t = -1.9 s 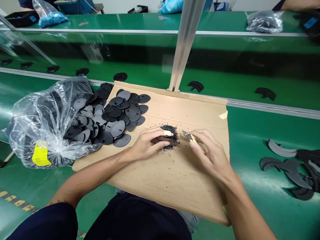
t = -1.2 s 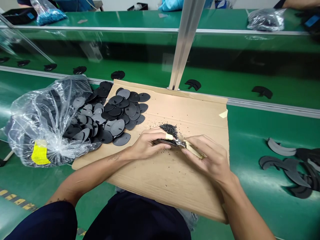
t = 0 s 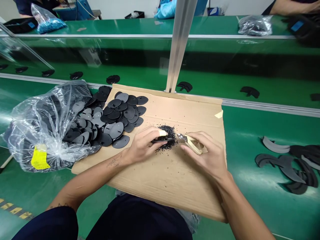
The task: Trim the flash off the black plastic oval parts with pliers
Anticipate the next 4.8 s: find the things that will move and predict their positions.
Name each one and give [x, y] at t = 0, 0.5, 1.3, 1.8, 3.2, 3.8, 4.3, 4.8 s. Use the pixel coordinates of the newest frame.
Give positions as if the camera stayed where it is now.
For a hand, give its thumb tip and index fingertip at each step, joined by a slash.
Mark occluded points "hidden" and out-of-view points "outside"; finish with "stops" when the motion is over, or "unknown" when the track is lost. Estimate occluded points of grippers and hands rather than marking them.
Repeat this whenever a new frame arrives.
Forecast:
yellow-handled cutting pliers: [190, 142] [193, 147] [186, 147] [186, 149] [198, 134] stops
black oval and crescent assembly: [164, 139] [169, 143] [169, 146] [169, 146] [168, 144] [158, 91] [145, 79] [145, 79]
black crescent plastic part: [185, 86] [185, 86] [185, 86] [185, 86] [185, 86] [185, 86] [186, 84] [176, 86]
left hand: [166, 141]/[168, 136] [162, 141]/[171, 139] [163, 143]/[171, 141] [164, 145]/[172, 142] [177, 151]/[175, 139] [151, 90]/[153, 90] [171, 83]/[168, 80] [160, 93]/[159, 94]
right hand: [182, 144]/[183, 136] [183, 147]/[182, 140] [184, 145]/[179, 138] [187, 142]/[182, 141] [185, 142]/[178, 142] [187, 142]/[182, 142] [187, 142]/[183, 144] [187, 141]/[185, 129]

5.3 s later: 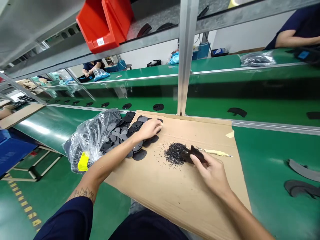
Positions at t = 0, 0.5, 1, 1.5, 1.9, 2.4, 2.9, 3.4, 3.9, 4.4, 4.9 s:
yellow-handled cutting pliers: [210, 153] [210, 153] [210, 153] [210, 153] [210, 153] [210, 153] [210, 153] [210, 153] [210, 153] [206, 159] [203, 161]
black crescent plastic part: [194, 155] [197, 158] [191, 162] [189, 162] [189, 162] [188, 160] [180, 160] [179, 165] [179, 166] [173, 155] [173, 154]
black oval plastic disc: [158, 122] [171, 129] [183, 159] [182, 160] [181, 160] [181, 158] [175, 160] [175, 166] [176, 167] [171, 157] [170, 155]
left hand: [162, 128]/[161, 131] [168, 127]/[173, 125] [178, 156]/[184, 157] [178, 157]/[183, 158] [177, 156]/[184, 157] [174, 153]/[183, 149] [182, 164]/[185, 155] [180, 168]/[184, 159] [181, 169]/[185, 162] [180, 162]/[181, 154] [179, 159]/[179, 153]
right hand: [191, 154]/[188, 153] [194, 153]/[191, 151] [189, 157]/[186, 160] [187, 159]/[187, 161] [186, 159]/[186, 161] [186, 157]/[188, 161] [183, 165]/[179, 162] [184, 169]/[177, 162] [185, 170]/[176, 163] [191, 166]/[192, 150] [196, 159]/[191, 151]

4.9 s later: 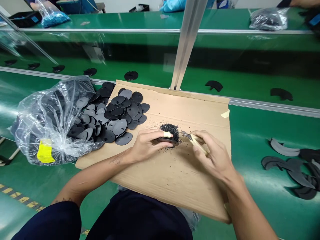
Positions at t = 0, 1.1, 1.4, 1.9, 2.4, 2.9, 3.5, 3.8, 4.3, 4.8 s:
yellow-handled cutting pliers: [195, 141] [188, 149] [189, 149] [189, 150] [187, 145] [186, 150] [192, 143] [191, 145] stops
black crescent plastic part: [167, 141] [169, 145] [170, 145] [173, 146] [172, 144] [174, 146] [174, 143] [174, 145] [178, 147] [180, 149]
black oval plastic disc: [163, 140] [165, 143] [166, 144] [168, 145] [168, 144] [169, 145] [171, 141] [170, 143] [173, 145] [175, 147]
left hand: [174, 144]/[174, 137] [174, 149]/[176, 142] [174, 149]/[176, 142] [175, 151]/[175, 144] [172, 146]/[174, 142] [169, 144]/[175, 141] [163, 137]/[174, 135] [167, 140]/[175, 137] [169, 142]/[178, 140] [170, 143]/[178, 140]
right hand: [192, 143]/[188, 134] [183, 150]/[183, 140] [184, 150]/[183, 139] [184, 151]/[183, 144] [182, 147]/[182, 137] [182, 147]/[179, 143] [191, 141]/[186, 136] [188, 143]/[184, 138] [191, 140]/[189, 139] [193, 142]/[188, 141]

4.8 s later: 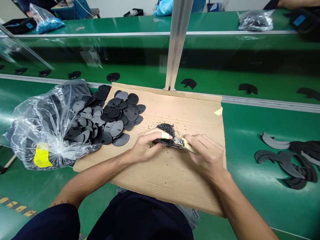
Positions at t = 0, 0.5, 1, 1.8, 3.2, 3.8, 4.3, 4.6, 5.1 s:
yellow-handled cutting pliers: [187, 144] [187, 141] [183, 150] [189, 135] [196, 130] stops
black crescent plastic part: [170, 143] [172, 141] [171, 145] [158, 77] [147, 78] stops
black oval plastic disc: [166, 142] [169, 141] [167, 143] [156, 78] [147, 80] stops
black crescent plastic part: [189, 83] [189, 83] [189, 83] [189, 83] [191, 128] [183, 137] [178, 146] [178, 148] [172, 145]
black oval plastic disc: hidden hidden hidden hidden hidden [159, 108] [170, 143] [170, 145] [163, 141]
left hand: [165, 141]/[172, 137] [162, 141]/[173, 136] [168, 148]/[173, 136] [153, 74]/[155, 75] [185, 118]/[183, 118] [155, 104]/[161, 104] [165, 138]/[171, 141] [166, 139]/[173, 142] [171, 148]/[174, 138]
right hand: [187, 139]/[183, 138] [188, 137]/[183, 132] [184, 143]/[179, 143] [190, 133]/[188, 129] [195, 131]/[192, 124] [184, 139]/[181, 130] [177, 145]/[174, 142] [176, 143]/[176, 144] [174, 148]/[170, 146]

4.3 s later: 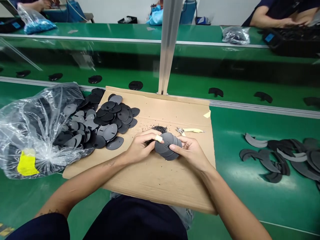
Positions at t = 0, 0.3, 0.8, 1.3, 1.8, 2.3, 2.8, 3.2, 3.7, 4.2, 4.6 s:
yellow-handled cutting pliers: [187, 131] [187, 131] [187, 131] [187, 131] [187, 131] [187, 131] [187, 131] [187, 131] [186, 134] [184, 135] [176, 143]
black crescent plastic part: [170, 147] [171, 149] [165, 146] [164, 152] [164, 153] [164, 150] [160, 149] [157, 156] [160, 143] [157, 140] [157, 141]
black oval plastic disc: [162, 144] [162, 146] [156, 143] [158, 151] [159, 151] [160, 150] [155, 148] [151, 155] [155, 141] [151, 139] [151, 140]
left hand: [158, 139]/[163, 142] [159, 141]/[165, 143] [163, 148]/[166, 139] [163, 152]/[168, 144] [163, 153]/[168, 144] [164, 152]/[170, 143] [156, 144]/[167, 147] [164, 152]/[163, 152] [163, 145]/[165, 141] [161, 141]/[160, 136] [162, 144]/[162, 138]
right hand: [169, 146]/[167, 143] [168, 143]/[168, 145] [167, 149]/[163, 147] [166, 151]/[159, 148] [167, 151]/[159, 148] [167, 151]/[160, 146] [169, 150]/[163, 149] [166, 153]/[163, 154] [174, 143]/[179, 125] [181, 137]/[178, 129] [172, 146]/[170, 135]

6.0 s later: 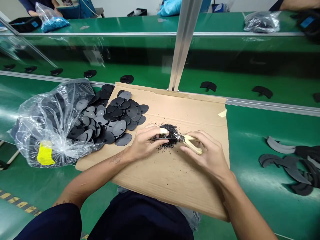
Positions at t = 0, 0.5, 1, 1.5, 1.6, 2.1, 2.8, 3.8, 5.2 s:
yellow-handled cutting pliers: [189, 141] [186, 155] [188, 144] [187, 145] [187, 145] [189, 144] [185, 155] [195, 133] [208, 130]
black crescent plastic part: [166, 139] [172, 143] [170, 142] [171, 144] [171, 144] [172, 146] [169, 146] [162, 81] [158, 79]
black oval plastic disc: [162, 138] [169, 142] [166, 141] [166, 142] [167, 143] [168, 144] [166, 145] [161, 82] [158, 81]
black crescent plastic part: [208, 85] [208, 85] [208, 85] [208, 85] [208, 85] [208, 85] [208, 85] [208, 85] [210, 141]
left hand: [170, 141]/[170, 134] [162, 138]/[173, 136] [166, 141]/[173, 138] [165, 143]/[173, 139] [165, 143]/[173, 139] [167, 145]/[173, 139] [172, 147]/[175, 140] [154, 79]/[156, 82] [185, 122]/[184, 120]
right hand: [180, 145]/[183, 136] [182, 150]/[180, 145] [186, 143]/[183, 134] [187, 141]/[185, 138] [187, 140]/[186, 139] [189, 141]/[185, 138] [182, 148]/[179, 147] [190, 133]/[192, 128] [192, 135]/[188, 124]

